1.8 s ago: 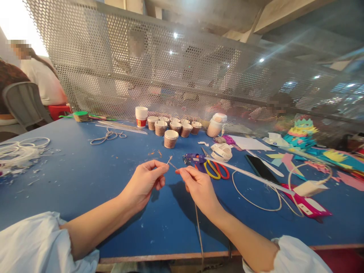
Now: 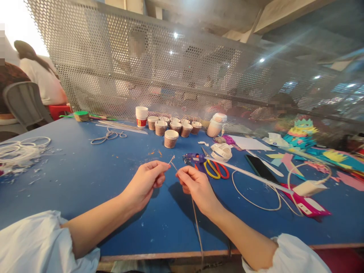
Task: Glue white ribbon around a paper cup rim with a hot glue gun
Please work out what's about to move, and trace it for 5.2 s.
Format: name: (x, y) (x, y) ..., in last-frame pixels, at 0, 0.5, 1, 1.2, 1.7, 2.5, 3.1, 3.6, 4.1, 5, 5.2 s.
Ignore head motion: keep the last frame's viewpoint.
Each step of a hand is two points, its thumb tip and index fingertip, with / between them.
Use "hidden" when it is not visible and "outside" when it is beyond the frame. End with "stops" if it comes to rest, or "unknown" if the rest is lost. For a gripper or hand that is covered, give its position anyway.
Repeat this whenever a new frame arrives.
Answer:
thin gray-white cord: (174, 166) (174, 167) (173, 167) (173, 167) (173, 165) (172, 167) (170, 170) (169, 183) (167, 184) (171, 187) (171, 188)
purple hot glue gun: (197, 159) (197, 159) (197, 159) (197, 159) (197, 159) (197, 159) (197, 159) (197, 159) (195, 157) (199, 167) (199, 168)
left hand: (172, 165)/(170, 169) (174, 166)/(169, 174) (174, 167)/(167, 173) (173, 165)/(165, 172) (171, 161)/(167, 168) (172, 164)/(165, 169) (161, 159)/(161, 162) (160, 162)/(160, 166) (162, 166)/(162, 169) (167, 168)/(166, 171) (169, 169)/(166, 172)
right hand: (177, 170)/(177, 179) (175, 172)/(176, 180) (176, 173)/(176, 178) (176, 173)/(176, 178) (177, 172)/(177, 178) (175, 174)/(175, 179) (173, 176)/(172, 180) (197, 176)/(204, 184) (195, 165)/(194, 164) (193, 173)/(196, 185) (192, 175)/(196, 186)

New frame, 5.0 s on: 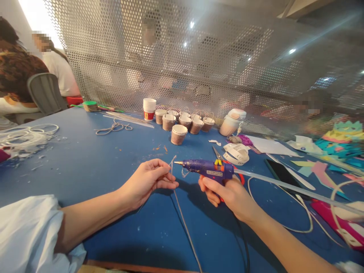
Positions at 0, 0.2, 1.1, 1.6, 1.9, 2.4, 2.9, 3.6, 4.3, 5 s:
purple hot glue gun: (210, 170) (210, 172) (209, 175) (211, 173) (210, 179) (211, 175) (211, 176) (211, 180) (213, 178) (215, 177)
right hand: (201, 177)/(205, 190) (200, 178)/(203, 192) (199, 183)/(206, 195) (200, 181)/(206, 193) (199, 185)/(207, 198) (200, 183)/(209, 196) (201, 184)/(214, 200) (202, 188)/(215, 201) (203, 188)/(214, 200) (205, 185)/(218, 199)

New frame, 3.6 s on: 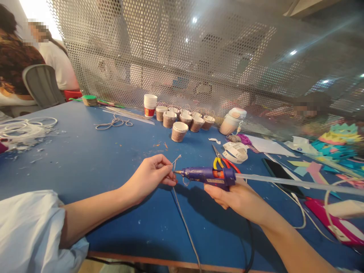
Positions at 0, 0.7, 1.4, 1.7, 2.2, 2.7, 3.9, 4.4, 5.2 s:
thin gray-white cord: (174, 190) (175, 190) (175, 190) (175, 190) (175, 190) (175, 190) (174, 184) (173, 158) (174, 159)
purple hot glue gun: (213, 177) (214, 174) (216, 173) (217, 174) (216, 174) (214, 174) (204, 160) stops
left hand: (177, 166)/(173, 170) (178, 167)/(173, 171) (176, 167)/(173, 171) (175, 166)/(173, 171) (175, 167)/(173, 172) (175, 166)/(173, 171) (170, 161)/(167, 163) (173, 156)/(167, 159) (168, 158)/(165, 159)
right hand: (203, 184)/(215, 197) (204, 184)/(214, 196) (206, 181)/(218, 195) (206, 183)/(216, 195) (206, 184)/(217, 196) (205, 184)/(215, 196) (196, 182)/(203, 188) (172, 166)/(174, 167) (177, 164)/(181, 171)

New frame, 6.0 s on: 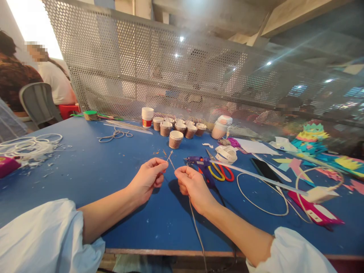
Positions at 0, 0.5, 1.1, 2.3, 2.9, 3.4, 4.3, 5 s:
thin gray-white cord: (173, 165) (173, 166) (172, 168) (173, 169) (173, 165) (174, 168) (171, 180) (175, 190)
purple hot glue gun: (199, 162) (199, 162) (199, 162) (199, 162) (199, 162) (199, 162) (200, 166) (210, 165)
left hand: (170, 163)/(165, 166) (171, 165)/(168, 168) (173, 166)/(166, 170) (174, 169)/(168, 171) (173, 164)/(168, 167) (169, 160)/(166, 162) (164, 160)/(164, 161) (175, 168)/(173, 170)
right hand: (175, 170)/(177, 176) (173, 172)/(175, 176) (172, 172)/(175, 177) (172, 172)/(175, 177) (175, 170)/(177, 174) (174, 172)/(176, 176) (204, 177)/(211, 180) (203, 173)/(201, 178)

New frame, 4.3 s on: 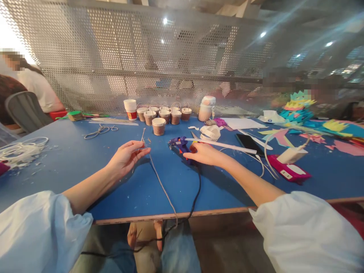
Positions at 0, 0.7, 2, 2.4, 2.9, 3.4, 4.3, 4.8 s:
thin gray-white cord: (152, 162) (155, 169) (158, 165) stops
left hand: (144, 144)/(142, 145) (155, 151)/(152, 152) stops
right hand: (184, 155)/(192, 157) (178, 150)/(178, 155) (174, 156)/(183, 163) (174, 156)/(181, 164) (174, 155)/(182, 162) (174, 153)/(185, 160) (174, 152)/(183, 159) (174, 152)/(182, 158)

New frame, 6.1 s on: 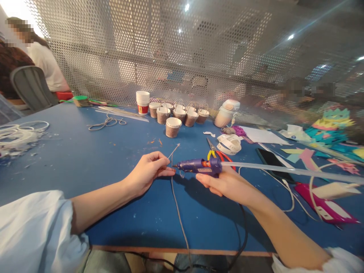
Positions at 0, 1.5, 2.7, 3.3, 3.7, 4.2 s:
thin gray-white cord: (172, 180) (168, 176) (160, 175) (160, 175) (160, 175) (155, 155)
purple hot glue gun: (202, 167) (204, 152) (198, 150) (196, 147) stops
left hand: (172, 160)/(167, 162) (163, 155)/(157, 157) (156, 149)/(149, 151) (158, 151)/(151, 154) (157, 152)/(151, 154) (154, 149)/(148, 152)
right hand: (195, 174)/(206, 184) (207, 158)/(207, 156) (198, 155)/(203, 151) (195, 154)/(200, 156) (198, 154)/(205, 158) (156, 155)/(159, 157)

